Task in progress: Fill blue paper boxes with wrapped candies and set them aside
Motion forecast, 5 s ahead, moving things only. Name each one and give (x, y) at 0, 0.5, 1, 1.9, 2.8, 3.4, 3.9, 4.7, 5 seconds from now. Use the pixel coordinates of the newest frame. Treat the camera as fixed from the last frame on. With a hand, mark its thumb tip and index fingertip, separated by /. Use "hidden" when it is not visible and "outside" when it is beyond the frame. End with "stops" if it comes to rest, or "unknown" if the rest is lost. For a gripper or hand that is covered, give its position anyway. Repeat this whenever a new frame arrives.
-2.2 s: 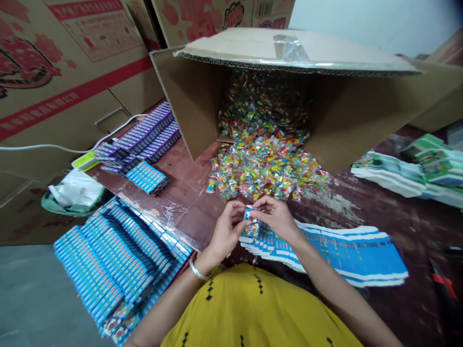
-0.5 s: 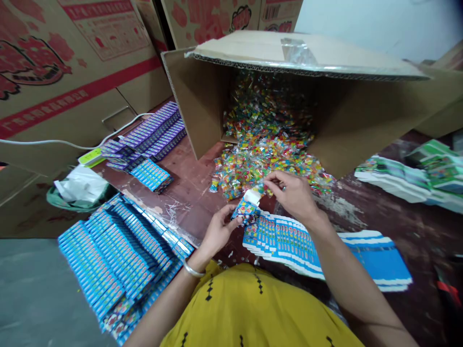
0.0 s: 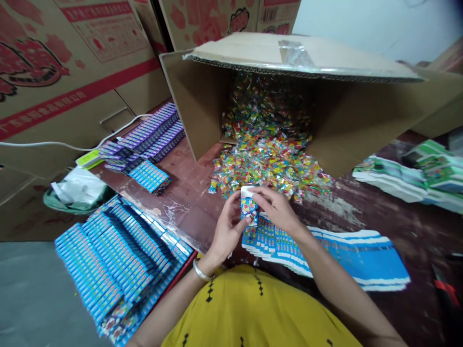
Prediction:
blue paper candy box: (249, 206) (251, 216) (250, 221) (206, 194) (166, 186) stops
blue paper candy box: (250, 235) (250, 235) (250, 235) (250, 235) (251, 224) (256, 212) (254, 214) (256, 221) (254, 225)
left hand: (253, 217)/(241, 193) (252, 219)/(243, 206) (251, 221)/(245, 203) (206, 201)/(202, 200) (253, 241)/(245, 221) (260, 226)/(254, 204) (249, 220)/(251, 212) (251, 221)/(250, 210) (249, 219)/(241, 210)
right hand: (254, 198)/(247, 194) (255, 206)/(257, 202) (250, 203)/(254, 207) (236, 226)/(242, 189) (257, 208)/(254, 207) (262, 205)/(256, 204) (257, 218)/(255, 207) (256, 209)/(257, 213) (254, 209)/(258, 209)

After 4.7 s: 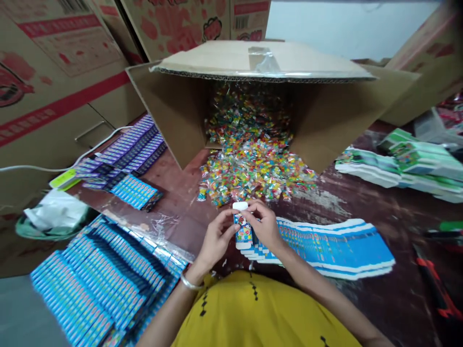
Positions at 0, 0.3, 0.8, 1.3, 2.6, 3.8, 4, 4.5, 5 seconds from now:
blue paper candy box: (243, 227) (241, 231) (239, 230) (231, 229) (217, 221) (221, 227) (223, 226) (216, 224) (162, 206)
left hand: (241, 226)/(240, 214) (238, 224)/(230, 216) (238, 228)/(234, 210) (232, 222)/(228, 213) (221, 225)/(219, 219) (226, 223)/(215, 213) (227, 226)/(218, 212) (220, 220)/(212, 209) (172, 208)/(168, 205)
right hand: (245, 213)/(247, 217) (242, 214)/(247, 213) (238, 211)/(244, 215) (235, 242)/(228, 212) (227, 191)/(226, 193) (223, 212)/(228, 210) (225, 209)/(230, 211) (223, 241)/(216, 205) (226, 228)/(224, 195)

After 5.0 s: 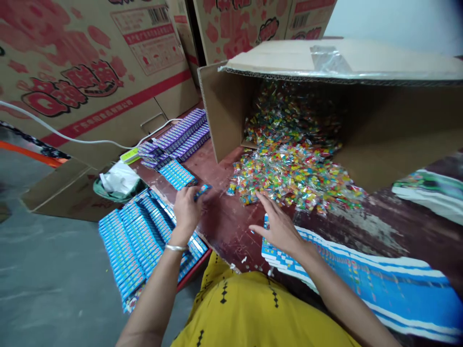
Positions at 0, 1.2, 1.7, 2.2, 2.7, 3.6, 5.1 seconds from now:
blue paper candy box: (202, 191) (192, 187) stops
blue paper candy box: (268, 229) (273, 223) (266, 229) (263, 218) (265, 230) (261, 237) (251, 217)
left hand: (206, 195)/(203, 192) (279, 242)/(267, 214) (270, 237)/(275, 224) (263, 220)/(253, 203) (264, 230)/(260, 217) (260, 234)/(257, 212) (251, 228)/(249, 220)
right hand: (253, 226)/(257, 193) (279, 207)/(282, 214) (270, 234)/(276, 231) (271, 214)/(272, 207) (269, 218)/(270, 220) (260, 215)/(267, 221) (256, 198)/(263, 200)

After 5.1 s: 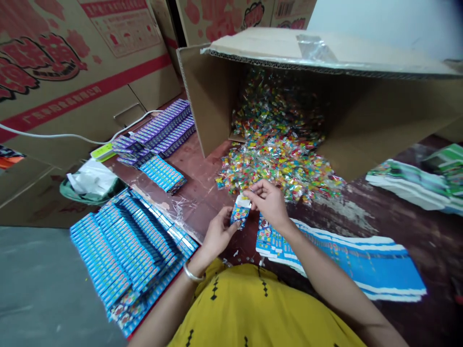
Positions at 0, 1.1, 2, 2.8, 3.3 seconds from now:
blue paper candy box: (241, 211) (244, 212) (246, 222) (198, 196) (179, 186)
left hand: (242, 223)/(240, 214) (246, 217)/(242, 204) (249, 222)/(240, 204) (204, 201)/(200, 198) (179, 186)/(173, 181)
right hand: (245, 192)/(253, 193) (247, 211)/(246, 200) (245, 206)/(249, 209) (236, 228)/(239, 194) (269, 214)/(271, 194)

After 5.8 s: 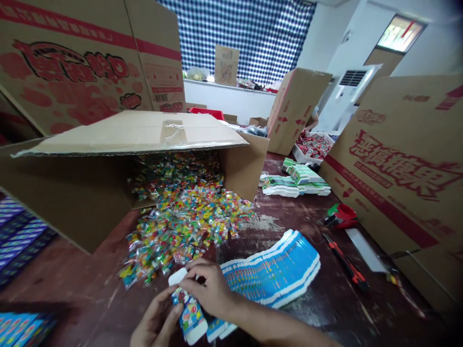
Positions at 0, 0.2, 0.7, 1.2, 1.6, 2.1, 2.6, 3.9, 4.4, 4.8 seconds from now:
blue paper candy box: (188, 308) (185, 309) (176, 323) (174, 327) (166, 326) (139, 326) (153, 313) (162, 304) (169, 316) (166, 320)
right hand: (179, 285)/(179, 285) (183, 288)/(183, 293) (179, 295)/(184, 287) (177, 290)/(185, 290) outside/(163, 297) (177, 266)/(177, 254) (185, 246)/(185, 247) (178, 292)/(175, 277) (173, 289)/(180, 281) (168, 292)/(176, 288)

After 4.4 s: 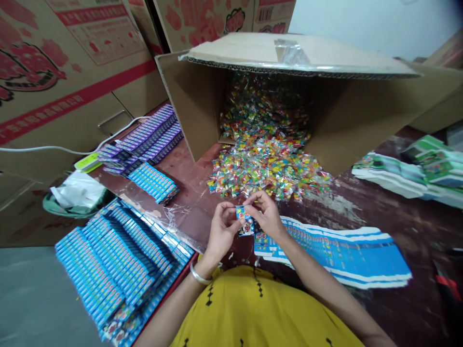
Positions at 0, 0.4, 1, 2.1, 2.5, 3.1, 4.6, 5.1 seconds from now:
blue paper candy box: (245, 221) (243, 221) (238, 217) (175, 194) stops
blue paper candy box: (261, 240) (261, 240) (261, 240) (261, 240) (262, 228) (254, 219) (283, 221) (282, 224)
left hand: (246, 219)/(234, 208) (243, 222)/(236, 206) (238, 216)/(231, 203) (238, 223)/(228, 210) (259, 243)/(252, 220) (257, 221)/(259, 206) (249, 219)/(243, 206) unknown
right hand: (246, 206)/(251, 204) (243, 207)/(246, 207) (239, 234)/(236, 201) (272, 203)/(266, 201) (263, 214)/(258, 212) (260, 216)/(254, 205) (252, 205)/(249, 205) (244, 208)/(248, 205)

